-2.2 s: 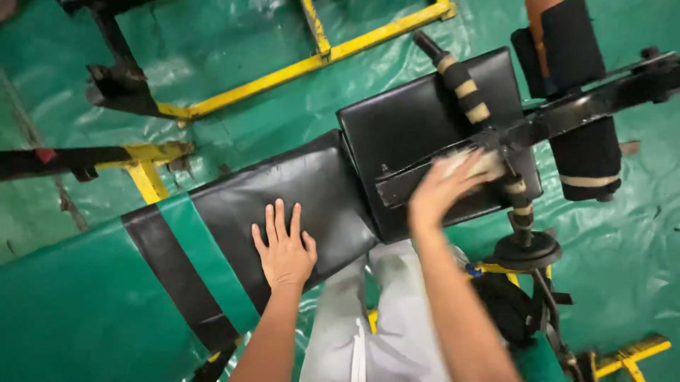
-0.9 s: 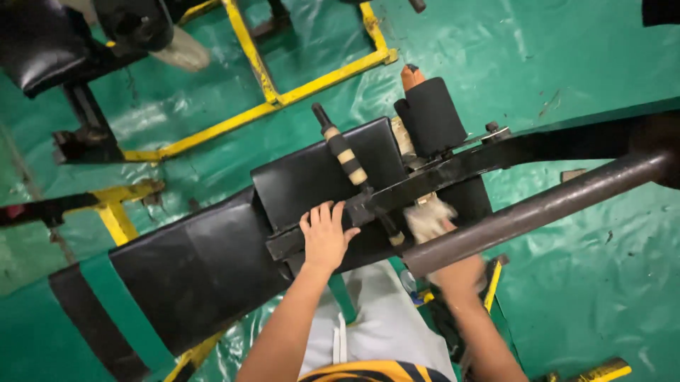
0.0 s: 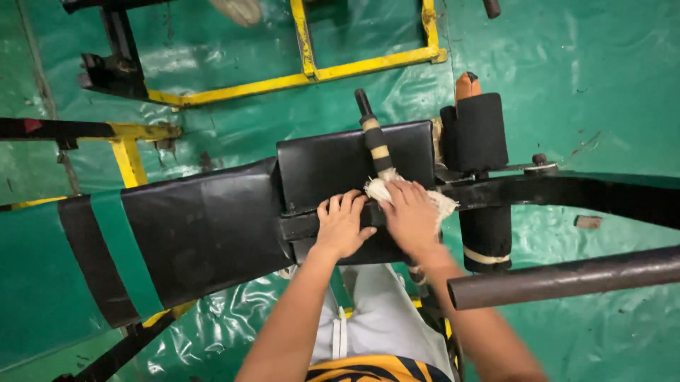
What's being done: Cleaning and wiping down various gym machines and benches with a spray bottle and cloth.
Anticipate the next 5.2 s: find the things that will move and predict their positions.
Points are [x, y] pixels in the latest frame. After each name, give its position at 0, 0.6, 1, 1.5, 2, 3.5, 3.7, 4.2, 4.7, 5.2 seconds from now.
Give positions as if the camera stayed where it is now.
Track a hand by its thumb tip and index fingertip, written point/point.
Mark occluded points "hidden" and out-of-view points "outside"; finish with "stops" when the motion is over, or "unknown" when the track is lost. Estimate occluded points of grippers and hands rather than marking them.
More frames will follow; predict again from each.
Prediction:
beige cleaning cloth: [410, 198] [403, 138] [409, 117] [371, 115] [290, 170] [403, 150] [333, 176] [155, 361] [165, 314] [214, 275]
left hand: [374, 234]/[365, 197] [372, 231]/[364, 196] [371, 229]/[364, 194] [373, 227]/[363, 193] [370, 223]/[364, 194] [367, 229]/[354, 195] [311, 238]/[291, 218] [143, 360]/[167, 342] [157, 371]/[123, 355] [179, 268]/[200, 260]
right hand: [387, 202]/[392, 184] [395, 158]/[397, 135] [397, 134]/[406, 110] [371, 134]/[375, 120] [301, 173]/[276, 157] [402, 168]/[403, 152] [337, 195]/[338, 170] [164, 330]/[152, 307] [201, 328]/[201, 308] [207, 290]/[207, 279]

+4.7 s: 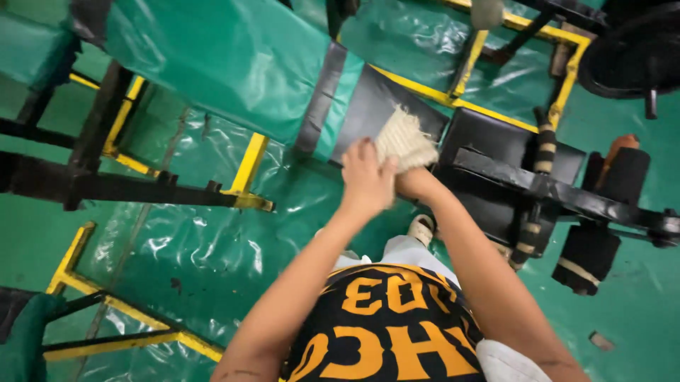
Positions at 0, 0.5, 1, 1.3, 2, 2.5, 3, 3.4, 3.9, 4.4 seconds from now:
beige cleaning cloth: [402, 142] [468, 132] [483, 120] [388, 69] [231, 32] [219, 14] outside [327, 50] outside [378, 115]
left hand: [398, 168]/[377, 144] [435, 118]/[432, 128] [461, 99]/[464, 111] [350, 60]/[348, 53] [140, 7]/outside [145, 3]/outside [151, 9]/outside [150, 11]/outside [147, 4]/outside outside
right hand: [387, 180]/[386, 170] [493, 127]/[480, 126] [514, 93]/[498, 94] [443, 58]/[425, 54] [212, 60]/[205, 22] [212, 44]/[204, 7] outside [312, 49]/[316, 31] [180, 3]/outside [361, 129]/[368, 119]

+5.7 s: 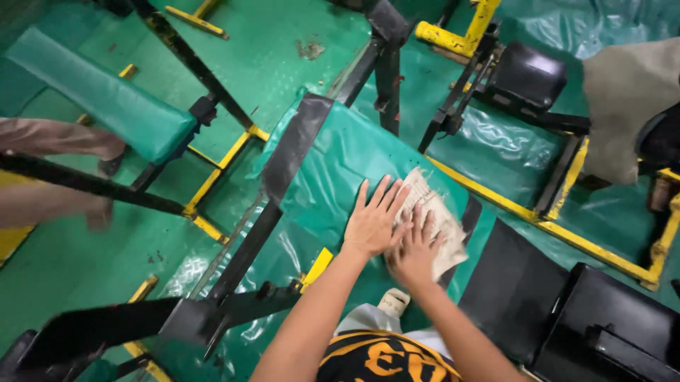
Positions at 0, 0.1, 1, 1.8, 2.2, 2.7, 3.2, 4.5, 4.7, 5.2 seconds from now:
beige cleaning cloth: [429, 224] [434, 241] [469, 236] [347, 166] [350, 120] [326, 123] [331, 117] [382, 124] [382, 151] [377, 143]
left hand: [409, 226]/[404, 187] [411, 227]/[403, 190] [427, 201]/[424, 191] [280, 155]/[271, 142] [282, 157]/[267, 142] [284, 168]/[256, 148] [278, 168]/[265, 151] stops
right hand: [397, 239]/[412, 213] [406, 259]/[415, 225] [498, 213]/[473, 209] [321, 208]/[319, 171] [320, 117]/[328, 91] [301, 151]/[294, 116] [315, 153]/[310, 115] [381, 182]/[376, 146] [370, 197]/[374, 166] [359, 183]/[372, 146]

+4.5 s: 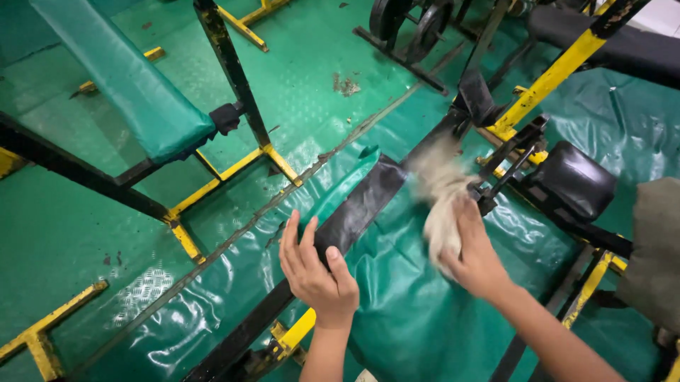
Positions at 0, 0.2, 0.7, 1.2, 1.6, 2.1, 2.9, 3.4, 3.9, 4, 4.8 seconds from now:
beige cleaning cloth: [446, 207] [437, 236] [439, 229] [441, 218] [465, 284] [371, 175] [347, 221] [438, 377] outside outside outside
left hand: [331, 247]/[314, 220] [329, 244]/[312, 219] [327, 245]/[315, 219] [328, 248]/[315, 221] [331, 247]/[316, 222] [325, 257]/[311, 224] [312, 298]/[288, 246] outside outside outside outside
right hand: [429, 274]/[433, 230] [409, 287]/[423, 252] [405, 270]/[431, 230] [410, 247]/[441, 206] [438, 346]/[445, 302] [342, 210]/[344, 168] [329, 273]/[327, 232] outside outside outside outside

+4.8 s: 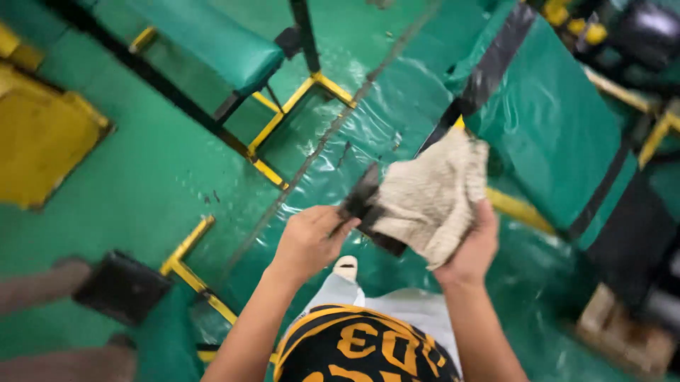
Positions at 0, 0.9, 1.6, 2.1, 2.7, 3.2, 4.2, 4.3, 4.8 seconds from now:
beige cleaning cloth: [433, 196] [372, 238] [346, 292] [257, 142] [287, 74] outside outside outside outside
left hand: [357, 222]/[348, 214] [342, 185]/[389, 140] [333, 181]/[385, 159] [241, 139]/[253, 133] [256, 32]/[262, 26] outside outside outside outside
right hand: [484, 201]/[460, 180] [360, 257]/[374, 227] [346, 286]/[343, 263] [269, 129]/[279, 123] [303, 71]/[318, 75] outside outside outside outside

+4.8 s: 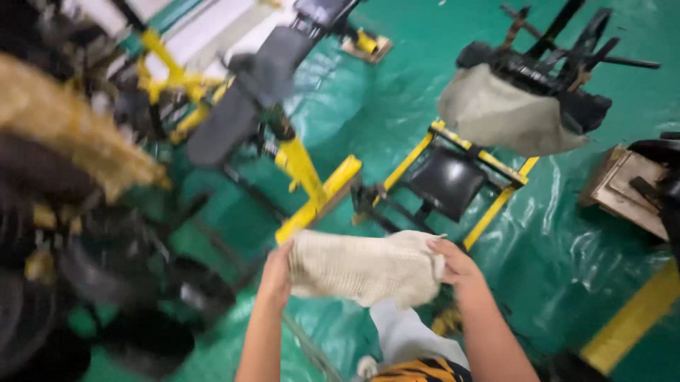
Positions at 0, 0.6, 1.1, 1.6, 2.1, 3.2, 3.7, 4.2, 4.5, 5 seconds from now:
beige cleaning cloth: [364, 267] [433, 174] [448, 176] [454, 166] [454, 169] [456, 168] [450, 173] [455, 168] stops
left hand: [292, 237]/[307, 238] [388, 148]/[383, 151] [398, 164]/[392, 162] [458, 152]/[439, 137] [456, 153]/[440, 141] [461, 156]/[453, 142] [439, 176]/[439, 155] [457, 152]/[451, 149] [442, 165]/[439, 147] [452, 161]/[448, 144]
right hand: [436, 235]/[419, 238] [492, 181]/[489, 185] [471, 227]/[485, 233] [466, 157]/[493, 166] [472, 157]/[479, 163] [479, 152]/[495, 155] [445, 182]/[458, 172] [463, 152]/[466, 161] [448, 168]/[463, 160] [458, 163]/[473, 156]

